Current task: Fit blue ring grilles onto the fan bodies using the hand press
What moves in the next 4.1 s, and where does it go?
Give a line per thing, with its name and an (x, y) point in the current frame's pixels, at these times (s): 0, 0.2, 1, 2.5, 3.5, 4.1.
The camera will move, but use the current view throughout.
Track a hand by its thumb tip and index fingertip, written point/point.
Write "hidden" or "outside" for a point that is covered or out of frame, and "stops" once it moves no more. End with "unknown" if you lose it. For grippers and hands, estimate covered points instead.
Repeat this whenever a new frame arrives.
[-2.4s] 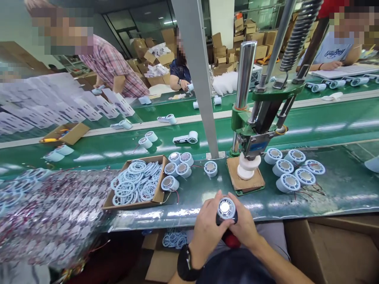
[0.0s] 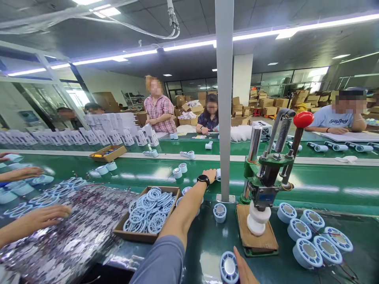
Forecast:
blue fan head with wires: hidden (229, 267) (235, 269) (240, 239) (256, 223) (255, 220)
blue fan body with handle: (218, 174) (212, 162) (218, 235) stops
left hand: (220, 173)/(218, 168) (213, 168)/(210, 163) (214, 243)/(213, 248) (246, 254)/(242, 231) (261, 234)/(257, 209) (261, 233)/(257, 213)

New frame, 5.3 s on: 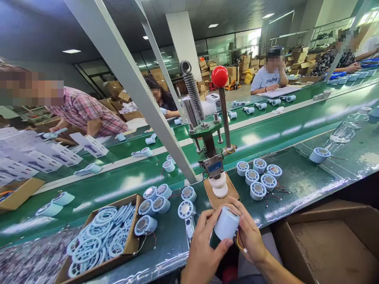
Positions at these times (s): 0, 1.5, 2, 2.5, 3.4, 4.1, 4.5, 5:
blue fan head with wires: (227, 222) (251, 180) stops
blue fan body with handle: (187, 215) (187, 215) (185, 216) (192, 224) (212, 260) (211, 261) (209, 264) (208, 262)
blue ring grille: hidden hidden hidden hidden (207, 261) (205, 254) (208, 249) (205, 248)
pair of blue fan heads: (169, 163) hidden (170, 193) stops
right hand: (240, 217)/(227, 199) (252, 181)/(245, 176) (190, 239)/(187, 213) (207, 242)/(200, 210) outside/(199, 242) (213, 279)/(204, 232) (214, 274)/(205, 229) (212, 273)/(205, 229)

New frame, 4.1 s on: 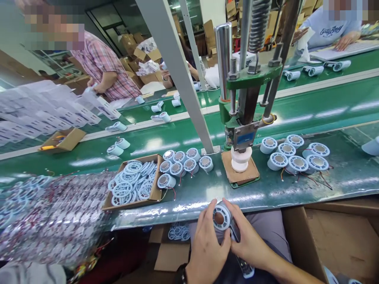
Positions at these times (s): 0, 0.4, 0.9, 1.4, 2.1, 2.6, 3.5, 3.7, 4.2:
blue ring grille: (220, 217) (224, 215) (222, 213) (223, 214) (210, 212) (201, 209) (222, 214) (222, 213) hidden
left hand: (218, 227)/(214, 201) (221, 224)/(213, 206) (220, 222)/(210, 204) (220, 222)/(213, 203) (211, 222)/(196, 204) (201, 216)/(185, 202) (220, 223)/(215, 204) (219, 222)/(214, 203) (219, 233)/(221, 199)
right hand: (226, 237)/(220, 199) (230, 237)/(221, 197) (228, 235)/(221, 197) (229, 225)/(223, 199) (233, 216)/(223, 198) (233, 215)/(224, 197) (232, 216)/(223, 199) (228, 217)/(222, 199) (227, 240)/(219, 215)

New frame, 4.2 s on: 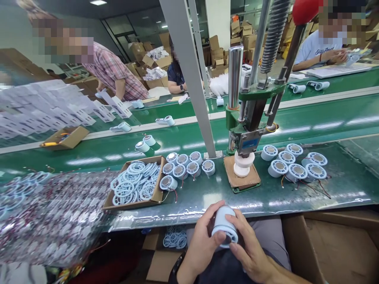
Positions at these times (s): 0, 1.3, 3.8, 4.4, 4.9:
blue fan body with handle: (225, 227) (222, 206) (242, 177) (239, 195) (238, 210)
left hand: (223, 233)/(223, 202) (233, 219)/(222, 200) (246, 176)/(242, 176) (239, 203)/(236, 199) (234, 232)/(227, 209)
right hand: (229, 242)/(221, 217) (247, 190)/(241, 174) unknown

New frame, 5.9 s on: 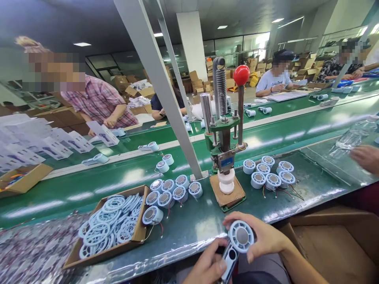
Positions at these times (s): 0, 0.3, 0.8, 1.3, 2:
blue fan body with handle: (237, 245) (233, 238) (243, 255) (241, 259) (239, 282)
left hand: (224, 260)/(231, 250) (222, 245)/(240, 262) (234, 277)/(241, 265) (234, 283)/(235, 260) (231, 280)/(220, 234)
right hand: (245, 268)/(223, 220) (238, 251)/(224, 219) outside/(229, 231) outside/(225, 224) outside/(219, 240)

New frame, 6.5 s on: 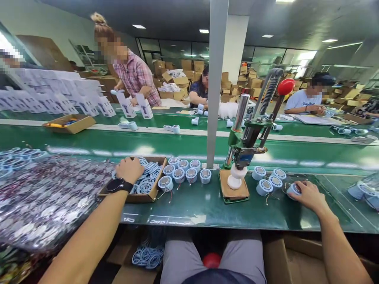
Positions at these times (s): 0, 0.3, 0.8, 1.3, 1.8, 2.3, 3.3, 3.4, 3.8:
blue fan head with wires: hidden (250, 206) (197, 191) (217, 204) (215, 201) stops
blue ring grille: hidden hidden (175, 225) (192, 212) (198, 223) (198, 225) (204, 233) (205, 234) (211, 234)
left hand: (149, 156)/(142, 168) (149, 159)/(145, 154) (173, 224)/(174, 224) (191, 219)/(194, 205) (201, 243)/(189, 210) (201, 250)/(184, 213) (204, 232)/(203, 233) (207, 235)/(204, 237) (203, 228)/(205, 242)

